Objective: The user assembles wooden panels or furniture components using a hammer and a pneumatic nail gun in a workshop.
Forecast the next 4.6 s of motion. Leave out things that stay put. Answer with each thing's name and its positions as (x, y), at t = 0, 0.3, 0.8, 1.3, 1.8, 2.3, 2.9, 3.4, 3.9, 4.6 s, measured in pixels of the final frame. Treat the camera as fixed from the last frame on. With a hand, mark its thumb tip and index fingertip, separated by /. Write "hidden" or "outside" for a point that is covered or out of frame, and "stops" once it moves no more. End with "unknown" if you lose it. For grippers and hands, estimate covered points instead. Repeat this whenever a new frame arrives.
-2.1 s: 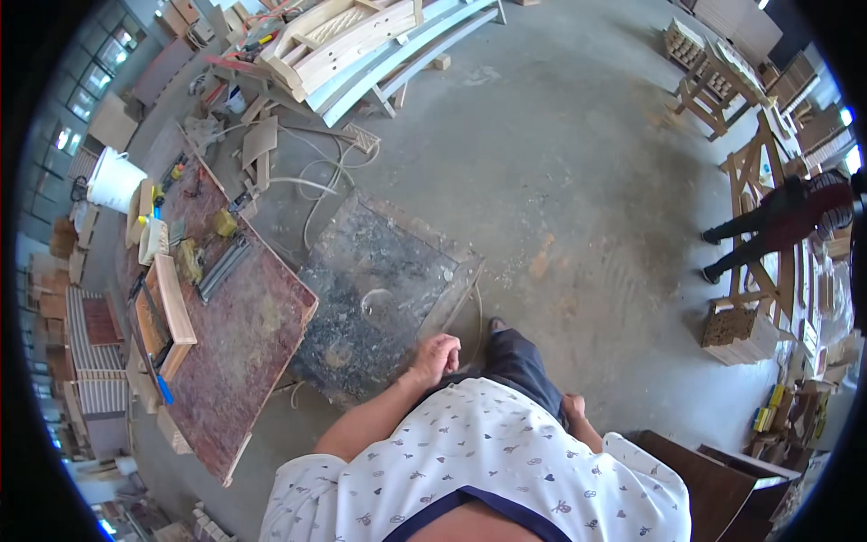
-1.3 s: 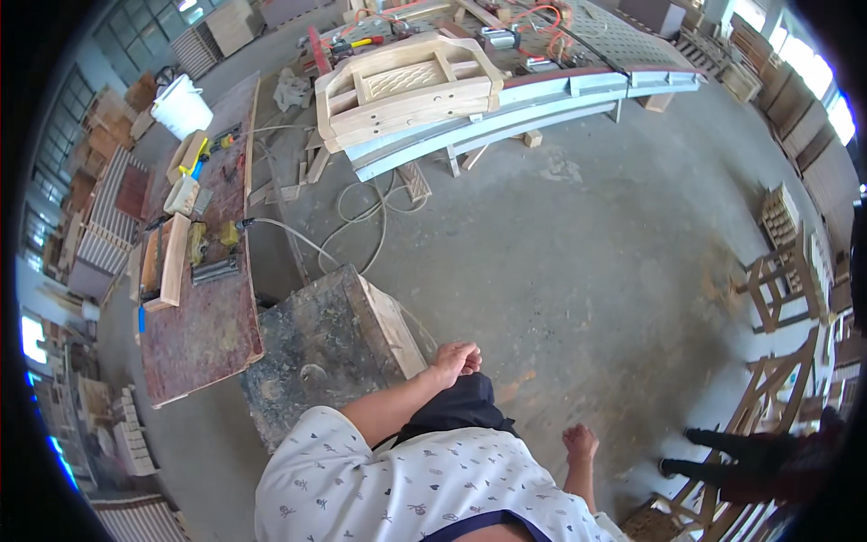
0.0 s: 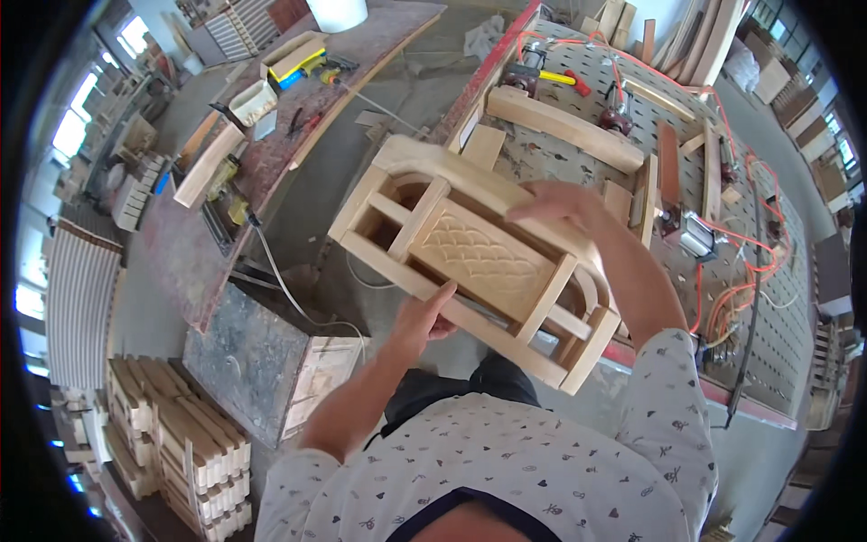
carved wooden armrest panel: (477, 255) (485, 236) (592, 89) (578, 147) (557, 160) stops
carved wooden armrest panel: (471, 280) (471, 280) (471, 280) (471, 280) (471, 280) (474, 270) (474, 275) (477, 275) (476, 270) (511, 247)
left hand: (451, 289)/(451, 308) (443, 255)/(440, 265) (578, 48)/(570, 34) (458, 84)/(457, 73) (316, 214)/(317, 215) (363, 249)/(361, 249) (434, 226)/(425, 215) (421, 239)/(413, 225) (406, 216)/(390, 196) (385, 227)/(363, 238)
right hand: (515, 214)/(521, 198) (522, 204)/(513, 182) (629, 134)/(619, 135) (583, 169)/(576, 180) (571, 174)/(564, 191) (539, 192)/(538, 202) (525, 251)/(528, 236) (522, 248)/(527, 237) (525, 247)/(529, 238) (558, 213)/(557, 197)

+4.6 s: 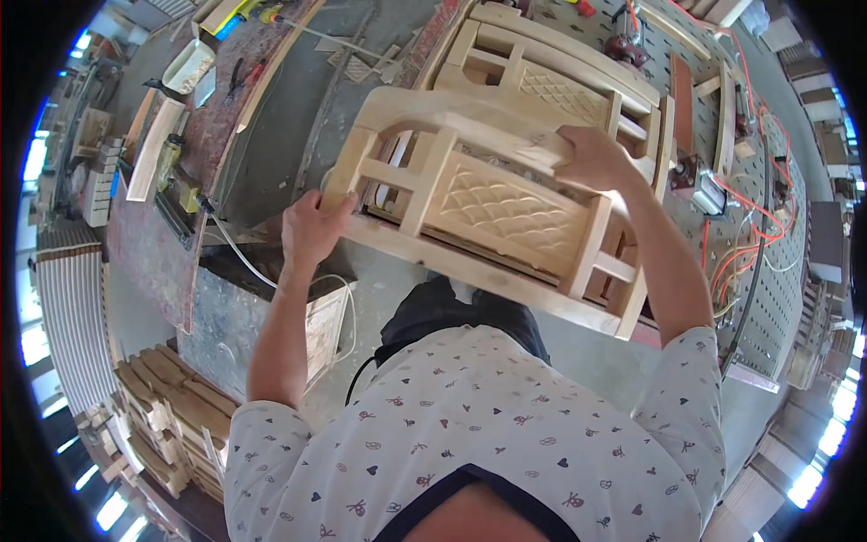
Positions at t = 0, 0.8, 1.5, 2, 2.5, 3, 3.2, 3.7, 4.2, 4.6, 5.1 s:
left hand: (350, 200)/(325, 213) (412, 166)/(395, 167) (577, 148)/(544, 134) (438, 124)/(433, 109) (377, 211)/(347, 213) (393, 224)/(362, 224) (392, 226)/(362, 224) (390, 228)/(361, 227) (393, 227)/(363, 223) (391, 227)/(362, 225) (383, 229)/(356, 227)
right hand: (567, 172)/(564, 148) (557, 177)/(552, 161) (602, 335)/(609, 326) (673, 351)/(671, 351) (708, 298)/(712, 299) (723, 294)/(725, 297) (726, 297)/(727, 302) (723, 310)/(722, 324) (710, 310)/(713, 317) (718, 314)/(719, 318) (722, 313)/(722, 317)

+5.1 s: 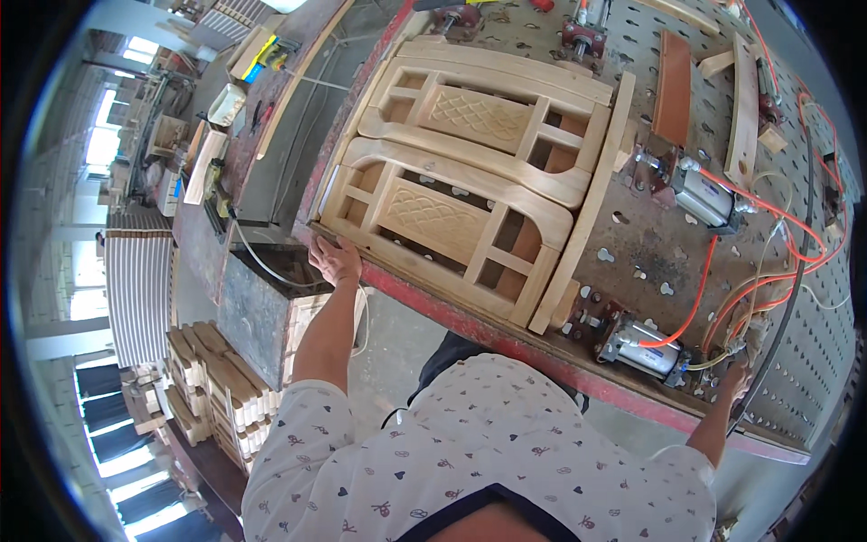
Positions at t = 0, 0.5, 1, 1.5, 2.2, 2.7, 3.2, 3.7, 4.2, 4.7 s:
left hand: (339, 238)/(321, 235) (339, 239)/(320, 236) (339, 239)/(321, 236) (341, 238)/(322, 234) (342, 238)/(323, 235) (343, 238)/(323, 233) (351, 238)/(326, 234) (351, 256)/(323, 239) (330, 259)/(328, 239) (324, 242)/(327, 242)
right hand: (735, 362)/(737, 367) (738, 366)/(743, 371) (737, 357)/(743, 361) (737, 362)/(746, 365) (721, 365)/(722, 369) (746, 305)/(748, 307) (557, 220)/(563, 205) (601, 262)/(606, 267) (568, 289)/(605, 276) (569, 298)/(605, 282)

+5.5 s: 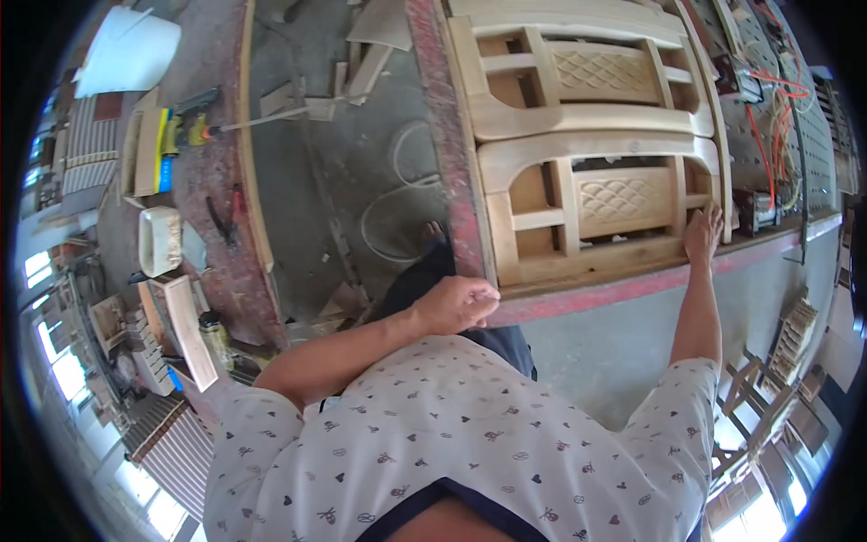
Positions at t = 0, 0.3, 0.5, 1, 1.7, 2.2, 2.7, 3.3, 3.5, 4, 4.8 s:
left hand: (491, 305)/(493, 305) (478, 283)/(476, 290) (439, 177)/(442, 188) outside outside outside outside outside outside (635, 56)/(623, 52) (631, 46)/(639, 50)
right hand: (692, 213)/(704, 200) (680, 217)/(702, 197) (691, 211)/(689, 209) (680, 155)/(684, 173) (656, 128)/(680, 168) (657, 125)/(680, 167) (659, 127)/(678, 167) (656, 129)/(676, 166) (656, 130)/(676, 167) (655, 123)/(678, 161) (650, 103)/(664, 142)

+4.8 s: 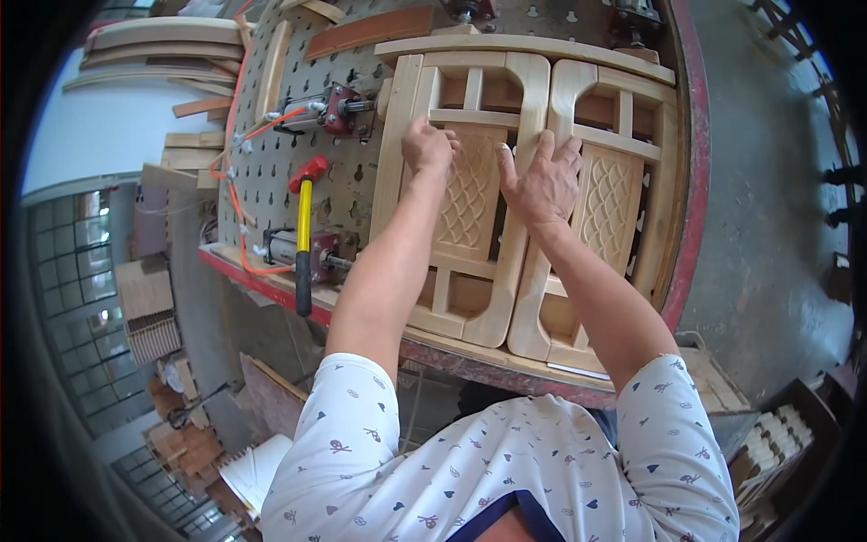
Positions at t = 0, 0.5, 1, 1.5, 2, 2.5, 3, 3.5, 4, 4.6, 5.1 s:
left hand: (435, 128)/(440, 115) (458, 87)/(452, 72) (347, 210)/(350, 204) (386, 272)/(384, 266) (398, 244)/(394, 248) (414, 324)/(401, 317) (479, 350)/(452, 361) (543, 370)/(551, 361) (630, 400)/(630, 393) (627, 492)/(625, 487) (542, 509)/(555, 506)
right hand: (504, 151)/(550, 139) (501, 152)/(547, 144) (512, 141)/(551, 138) (693, 161)/(710, 178) (695, 158)/(687, 178) (702, 159)/(689, 175) (690, 160)/(674, 174) (689, 193)/(692, 213) (624, 293)/(635, 285) (618, 395)/(614, 385) (659, 368)/(669, 359)

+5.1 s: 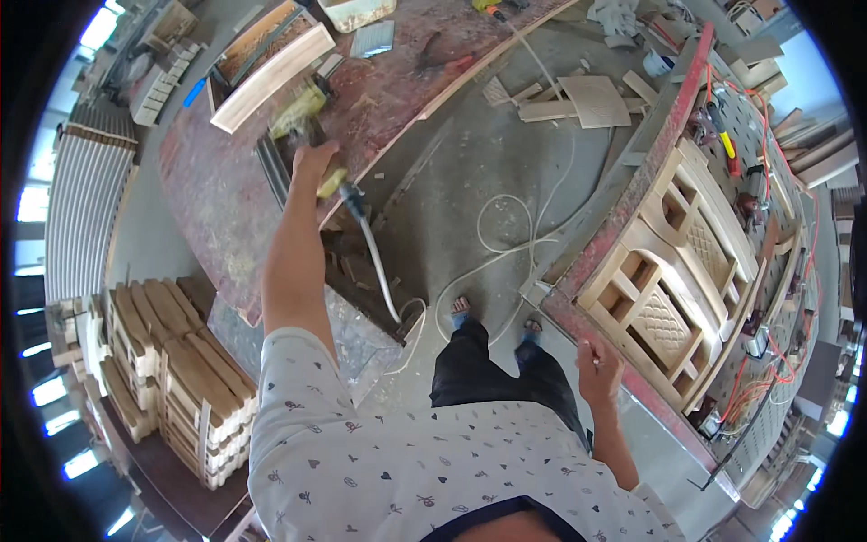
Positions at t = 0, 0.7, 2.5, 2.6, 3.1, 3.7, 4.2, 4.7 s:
yellow pneumatic nail gun: (309, 142) (571, 434) (625, 345) (632, 346) (669, 312) (670, 329) (666, 314) (684, 247)
left hand: (336, 147)/(328, 164) (510, 461)/(502, 443) (600, 316)/(591, 318) (609, 313)/(600, 315) (650, 297)/(642, 292) (629, 348)/(640, 317) (630, 338)/(633, 318) (671, 246)/(663, 241)
right hand: (585, 345)/(579, 357) (611, 338)/(582, 340) (577, 324)/(565, 339) (580, 325)/(565, 338) (600, 299)/(583, 314) (591, 304)/(579, 296) (608, 292)/(596, 286) (597, 263)/(578, 272)

